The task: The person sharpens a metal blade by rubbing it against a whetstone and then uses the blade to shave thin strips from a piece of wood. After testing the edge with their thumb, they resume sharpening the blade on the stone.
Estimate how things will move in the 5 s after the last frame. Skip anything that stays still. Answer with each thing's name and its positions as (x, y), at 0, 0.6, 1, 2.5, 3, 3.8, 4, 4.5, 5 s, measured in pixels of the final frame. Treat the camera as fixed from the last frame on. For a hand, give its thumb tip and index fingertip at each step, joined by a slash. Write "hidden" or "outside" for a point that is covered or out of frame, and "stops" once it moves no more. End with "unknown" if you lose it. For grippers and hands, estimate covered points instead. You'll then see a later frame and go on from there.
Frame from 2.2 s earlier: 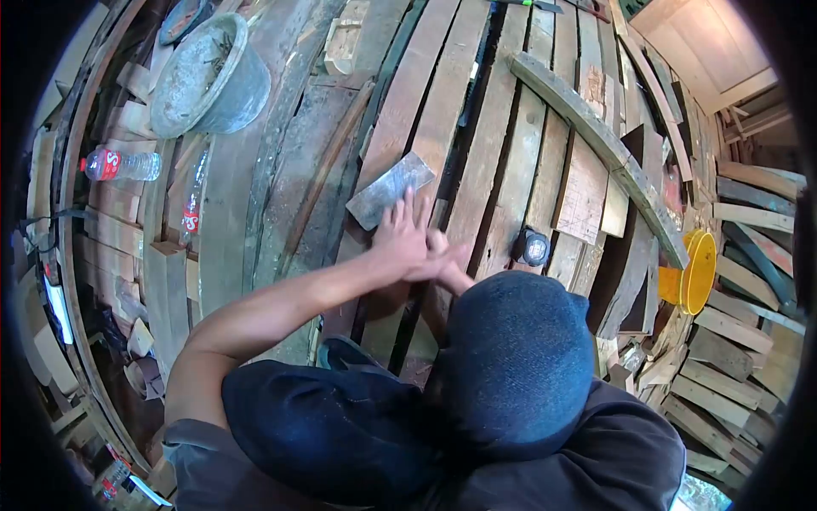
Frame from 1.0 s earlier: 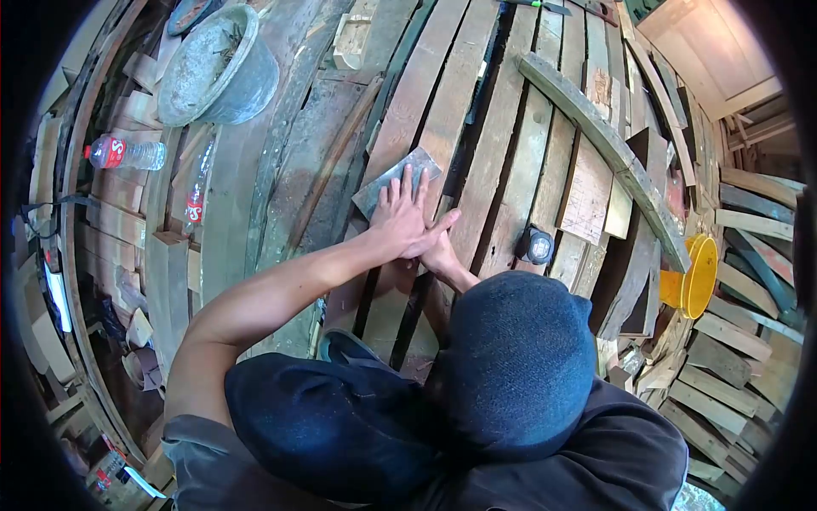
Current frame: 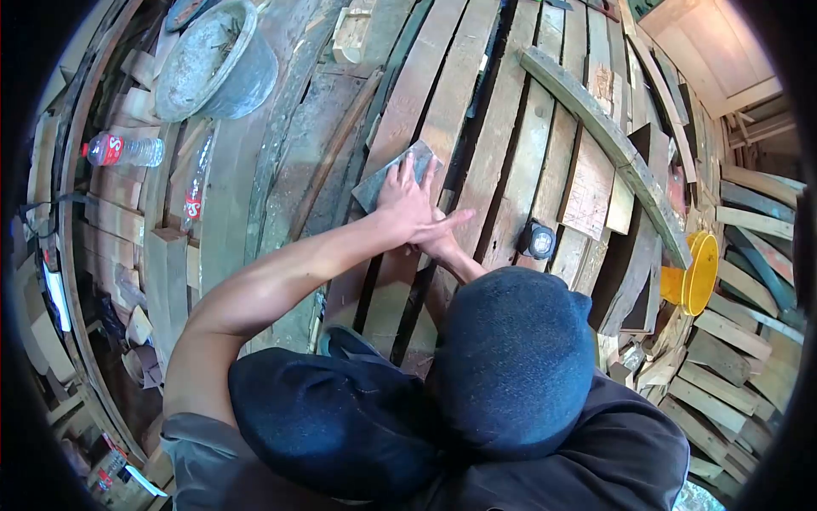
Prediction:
metal blade with wooden handle: (415, 198) hidden hidden (455, 138) (471, 135) (482, 147) stops
left hand: (468, 223)/(428, 159) (469, 220)/(431, 154) (470, 203)/(429, 150) (450, 125)/(444, 137) (438, 118)/(441, 121) (469, 121)/(458, 128) (469, 117)/(456, 127) (472, 121)/(458, 129) (491, 150)/(481, 140)
right hand: (405, 231)/(407, 226) (404, 223)/(405, 221) (402, 220)/(403, 223) (471, 194)/(454, 208) (503, 186)/(490, 217) (517, 215)/(462, 246) (516, 221)/(457, 244) (522, 227)/(467, 251) (516, 227)/(470, 244)

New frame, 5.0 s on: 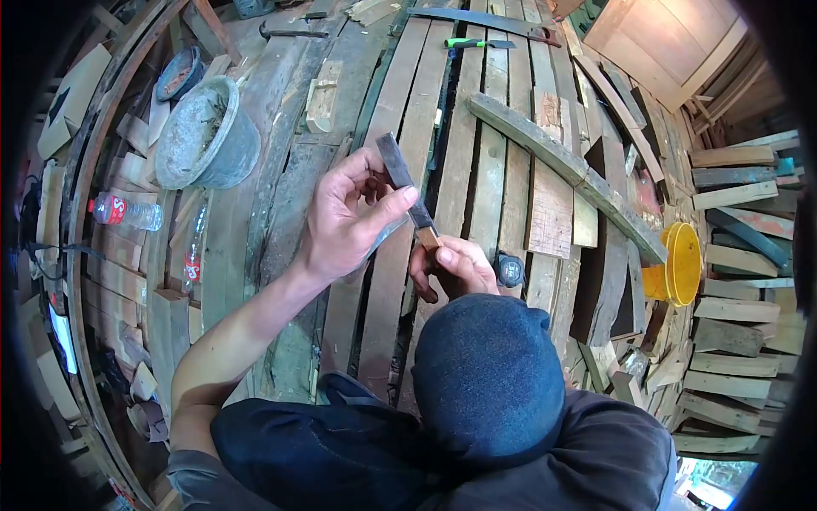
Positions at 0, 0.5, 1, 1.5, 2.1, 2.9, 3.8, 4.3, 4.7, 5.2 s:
metal blade with wooden handle: (410, 195) (412, 198) (413, 205) (412, 204) (409, 197) (409, 201) (406, 195) (402, 194) (403, 193) (379, 135)
left hand: (411, 193)/(405, 187) (410, 194)/(406, 187) (406, 196)/(410, 186) (405, 197)/(409, 184) (376, 177)/(387, 169) (395, 181)/(388, 191) (375, 163)/(377, 173) (372, 164)/(373, 175) (374, 165)/(375, 170) (329, 118)/(342, 122)
right hand: (446, 248)/(416, 270) (436, 254)/(424, 263) (439, 248)/(428, 260) (437, 248)/(427, 258) (428, 244)/(431, 238) (433, 240)/(428, 253) (437, 236)/(428, 249) (434, 237)/(426, 250) (434, 236)/(425, 247) (432, 170)/(431, 197)

